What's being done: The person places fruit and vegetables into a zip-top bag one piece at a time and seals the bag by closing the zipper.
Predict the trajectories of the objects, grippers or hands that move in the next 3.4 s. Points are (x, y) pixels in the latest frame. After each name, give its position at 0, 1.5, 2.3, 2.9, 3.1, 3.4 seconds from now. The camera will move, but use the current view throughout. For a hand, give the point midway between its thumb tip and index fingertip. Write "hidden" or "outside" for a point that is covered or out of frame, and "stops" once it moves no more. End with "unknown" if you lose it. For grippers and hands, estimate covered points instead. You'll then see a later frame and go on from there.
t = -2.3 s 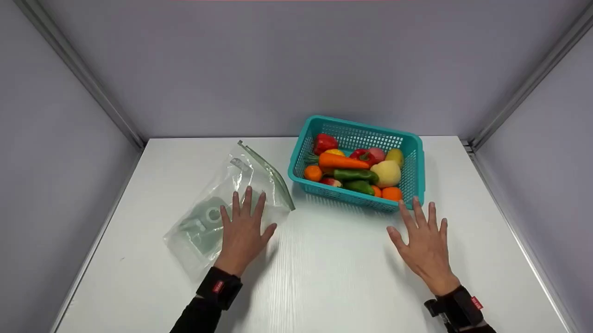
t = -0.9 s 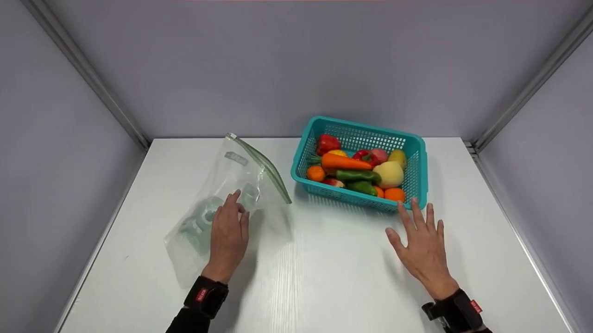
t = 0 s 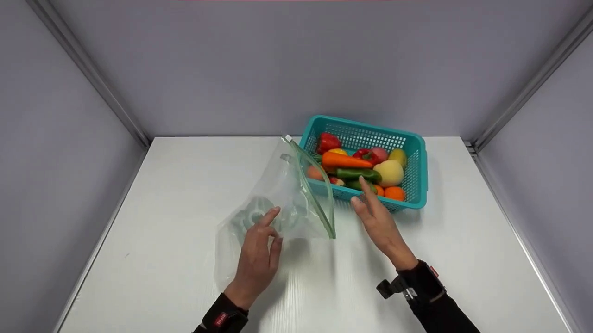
clear zip-top bag: (273, 211) (280, 217) (285, 221) (280, 222) stops
left hand: (277, 236) (302, 183) (272, 220) (292, 219) stops
right hand: (355, 189) (330, 199) (350, 213) (346, 192) (349, 172) (344, 160)

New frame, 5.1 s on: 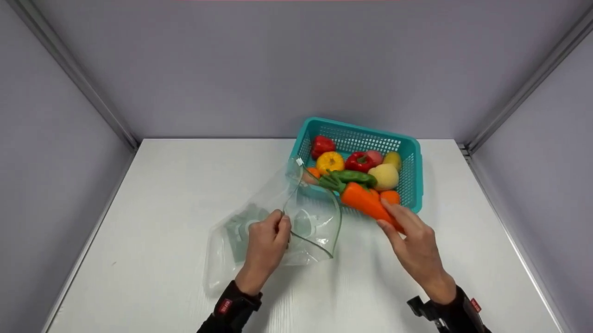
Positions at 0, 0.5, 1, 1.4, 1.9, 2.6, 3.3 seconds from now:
carrot with green top: (366, 202) (341, 211) (318, 212) (296, 206) (301, 250) stops
left hand: (283, 225) (291, 226) (299, 224) (298, 222) (293, 220) (295, 225) (292, 226)
right hand: (378, 214) (352, 220) (323, 216) (306, 211) (338, 203) (355, 175) (346, 176)

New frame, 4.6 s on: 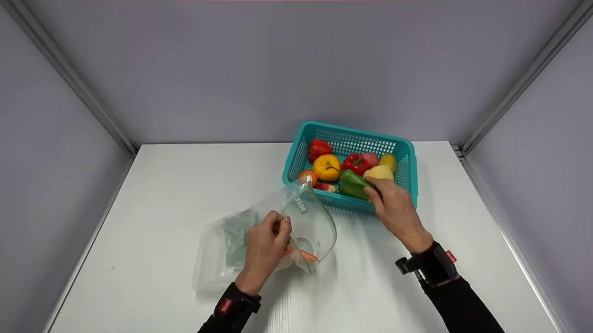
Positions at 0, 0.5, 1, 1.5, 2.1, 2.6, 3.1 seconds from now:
clear zip-top bag: (265, 236) (267, 236) (266, 238) (264, 239) (266, 240) (286, 214) (291, 206)
carrot with green top: (295, 253) (297, 253) (297, 256) (297, 255) (291, 246) (285, 237) (286, 244)
green chili pepper: (357, 184) (354, 210) (326, 225) (307, 223) (306, 248) (299, 225) (281, 220)
left hand: (285, 225) (288, 225) (291, 228) (294, 228) (289, 224) (268, 205) (266, 199)
right hand: (364, 185) (359, 212) (329, 226) (302, 222) (331, 219) (321, 202) (328, 184)

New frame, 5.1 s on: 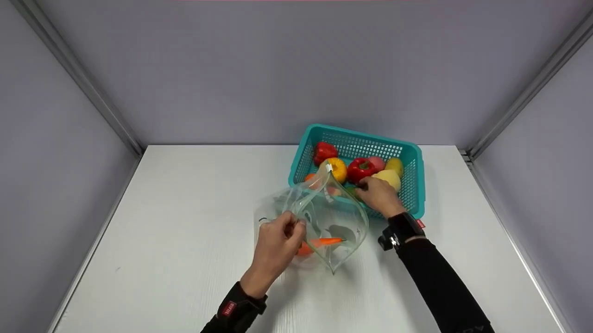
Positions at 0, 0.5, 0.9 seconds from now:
green chili pepper: (353, 191) (354, 192) (365, 185)
right hand: (355, 188) (357, 192) (371, 181)

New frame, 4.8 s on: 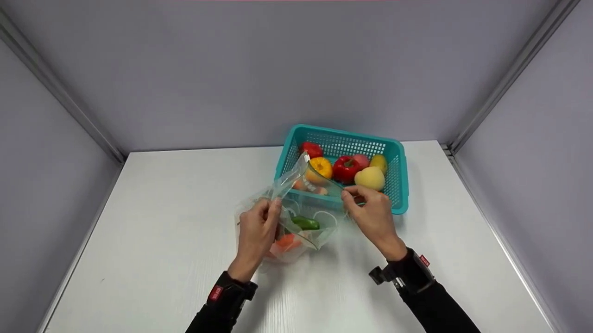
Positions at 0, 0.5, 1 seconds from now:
right hand: (341, 192) (346, 191) (356, 178)

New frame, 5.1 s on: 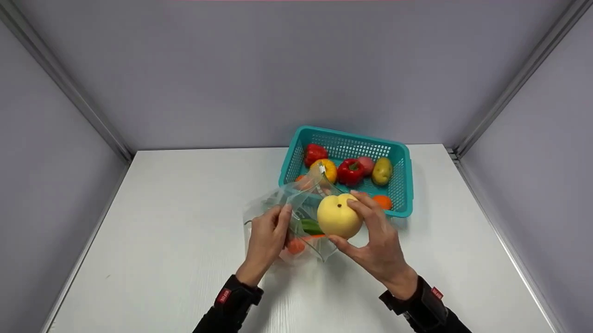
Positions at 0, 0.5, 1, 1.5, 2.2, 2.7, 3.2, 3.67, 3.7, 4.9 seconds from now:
pale yellow apple: (340, 216) (324, 216) (313, 214) (289, 214) (286, 208) stops
right hand: (339, 220) (319, 218) (309, 213) (320, 222) (368, 188) (372, 185) (373, 189) (371, 194) stops

